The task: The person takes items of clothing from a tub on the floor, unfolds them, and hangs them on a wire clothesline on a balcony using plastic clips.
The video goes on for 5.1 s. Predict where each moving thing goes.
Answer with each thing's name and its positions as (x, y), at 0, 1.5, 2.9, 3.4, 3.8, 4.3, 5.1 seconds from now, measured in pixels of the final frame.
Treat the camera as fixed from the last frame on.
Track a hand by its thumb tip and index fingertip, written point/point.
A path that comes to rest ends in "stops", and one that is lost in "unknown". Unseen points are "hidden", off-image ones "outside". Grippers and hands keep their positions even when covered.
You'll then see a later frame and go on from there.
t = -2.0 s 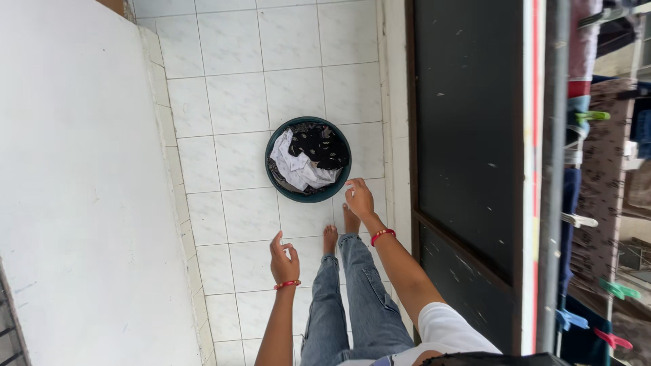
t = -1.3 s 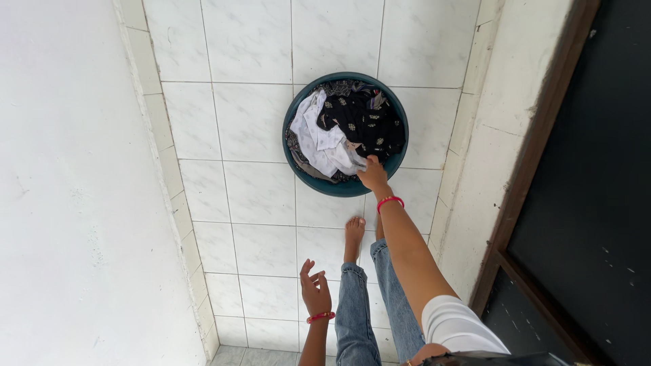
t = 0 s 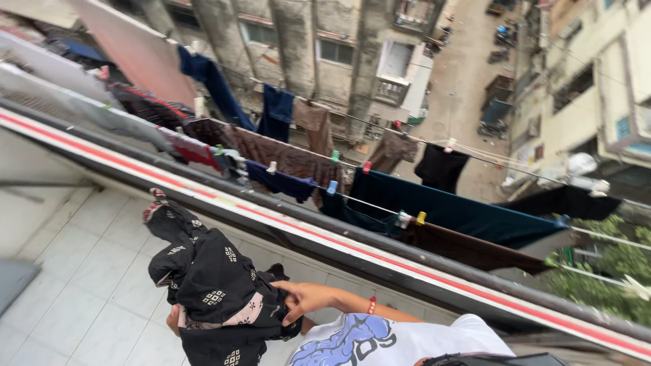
black patterned garment with red trim: (219, 290) (489, 193) (393, 168) (404, 180) (451, 192) (535, 193) (614, 224)
left hand: (162, 298)/(174, 269) (502, 201)/(480, 171) (431, 190)/(426, 172) (439, 193)/(431, 177) (493, 191)/(475, 172) (513, 186)/(511, 180) (487, 211)/(485, 212)
right hand: (288, 323)/(270, 288) (563, 208)/(552, 184) (530, 243)/(526, 238) (538, 263)/(533, 241) (534, 235)/(526, 219) (584, 224)/(577, 219) outside

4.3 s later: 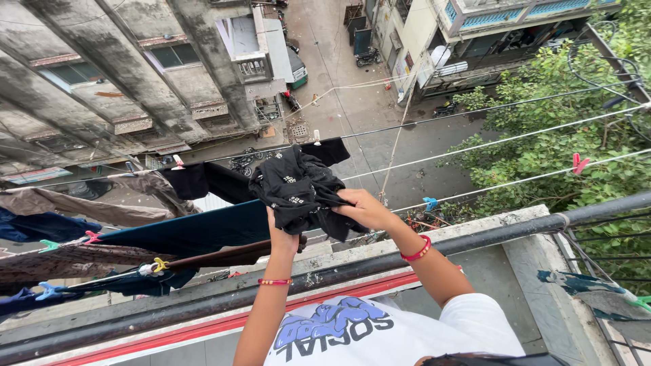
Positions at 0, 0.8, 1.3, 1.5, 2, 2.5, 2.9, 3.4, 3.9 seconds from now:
black patterned garment with red trim: (302, 191) (373, 187) (357, 180) (357, 181) (333, 143) (333, 157) (359, 160) (337, 171) (345, 167)
left hand: (271, 203)/(278, 188) (298, 207)/(303, 205) (288, 215)/(284, 205) (277, 221)/(272, 209) (336, 215)/(313, 187) (247, 204)/(244, 192) (285, 200)/(267, 179) (234, 185)/(234, 178) (248, 181)/(239, 174)
right hand: (338, 211)/(334, 206) (453, 138)/(444, 139) (407, 125)/(391, 120) (399, 120)/(379, 118) (349, 82)/(336, 99) (396, 66)/(387, 78) (434, 84)/(430, 89) (412, 107)/(418, 108) (394, 100)/(387, 101)

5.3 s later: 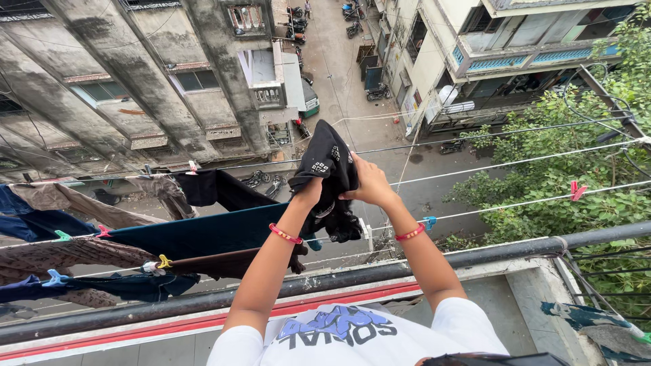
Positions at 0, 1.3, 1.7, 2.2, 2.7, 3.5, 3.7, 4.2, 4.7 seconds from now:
black patterned garment with red trim: (328, 178) (389, 160) (393, 167) (392, 166) (382, 187) (376, 211) (377, 212) (376, 211) (367, 217)
left hand: (327, 165)/(326, 154) (373, 191)/(360, 165) (314, 163)/(321, 149) (304, 150)/(315, 145) (319, 186)/(299, 172) (346, 201)/(350, 201) (322, 196)/(335, 197) (352, 228)/(340, 202) (331, 206)/(327, 219)
right hand: (342, 198)/(354, 154) (433, 127)/(422, 123) (446, 162)/(441, 129) (471, 163)/(466, 144) (426, 178)/(418, 155) (401, 198)/(395, 197) (414, 203)/(412, 194) (397, 190)/(398, 184) (400, 209)/(401, 195)

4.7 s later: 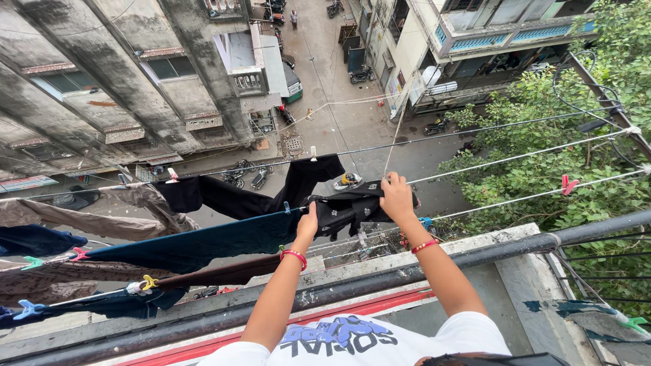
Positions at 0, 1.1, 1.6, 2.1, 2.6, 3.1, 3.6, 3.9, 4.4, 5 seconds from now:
black patterned garment with red trim: (351, 207) (349, 198) (352, 200) (343, 203) (347, 200) (355, 208) (339, 198) (338, 187) (335, 166) (327, 170)
left hand: (314, 199)/(311, 212) (255, 215)/(251, 213) (287, 218)/(289, 189) (337, 204)/(339, 199) (339, 199)/(343, 195) (351, 212)/(349, 187) (343, 152)/(342, 148) (337, 130)/(332, 128) (322, 122)/(318, 118) (275, 125)/(272, 123)
right hand: (383, 198)/(383, 184) (449, 175)/(447, 170) (436, 185)/(439, 171) (355, 213)/(361, 207) (348, 241)/(354, 227) (366, 200)/(361, 193) (353, 181)/(358, 177) (338, 192)/(350, 187) (310, 201)/(325, 187) (400, 159)/(404, 161)

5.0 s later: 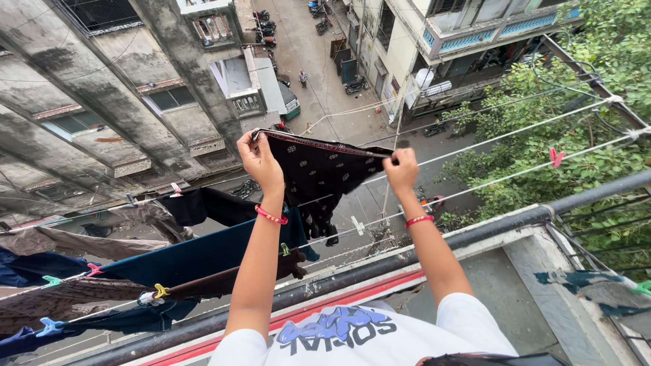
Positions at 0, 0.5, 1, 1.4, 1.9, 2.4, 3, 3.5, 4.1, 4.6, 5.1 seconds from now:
black patterned garment with red trim: (317, 175) (328, 181) (339, 183) (346, 180) (314, 168) (319, 165) (305, 166) (295, 202) (319, 279) (308, 223) (319, 278)
left hand: (261, 135)/(257, 133) (277, 142)/(273, 141) (285, 151)/(281, 150) (299, 147)/(297, 146) (259, 126)/(253, 123) (232, 147)/(230, 150) (225, 152)/(220, 154) (212, 203)/(212, 204) (265, 326)/(265, 330) (229, 233)/(229, 233) (270, 349)/(270, 352)
right hand: (390, 157)/(394, 159) (399, 188)/(396, 185) (415, 195)/(412, 191) (430, 182)/(426, 179) (397, 136)/(392, 137) (384, 102)/(379, 100) (363, 108)/(358, 105) (363, 168)/(358, 156) (392, 286)/(385, 283) (377, 178)/(376, 173) (390, 293)/(385, 292)

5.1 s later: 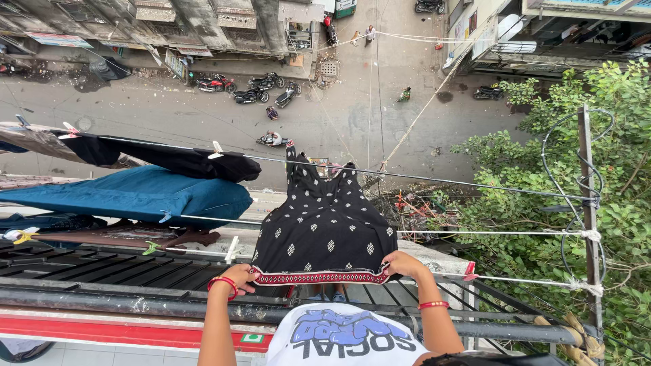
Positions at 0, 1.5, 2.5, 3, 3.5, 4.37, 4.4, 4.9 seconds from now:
black patterned garment with red trim: (323, 232) (337, 176) (326, 191) (334, 192) (337, 187) (339, 190) (340, 189) (339, 170)
red plastic clothes clip: (470, 272) (470, 272) (470, 272) (493, 244) (446, 218) (407, 182) (407, 182) (413, 170)
left hand: (258, 274)/(258, 275) (288, 155)/(270, 137) (274, 185)/(276, 175) (277, 180)/(282, 174) (277, 183)/(282, 177) (283, 170)/(271, 167) (285, 167)/(271, 165) (291, 154)/(286, 160)
right hand: (385, 273)/(381, 270) (401, 179)/(395, 177) (427, 190)/(435, 175) (482, 262)/(479, 246) (431, 231)/(440, 228) (407, 191)/(412, 171) (407, 190)/(412, 170) (339, 226)/(336, 220)

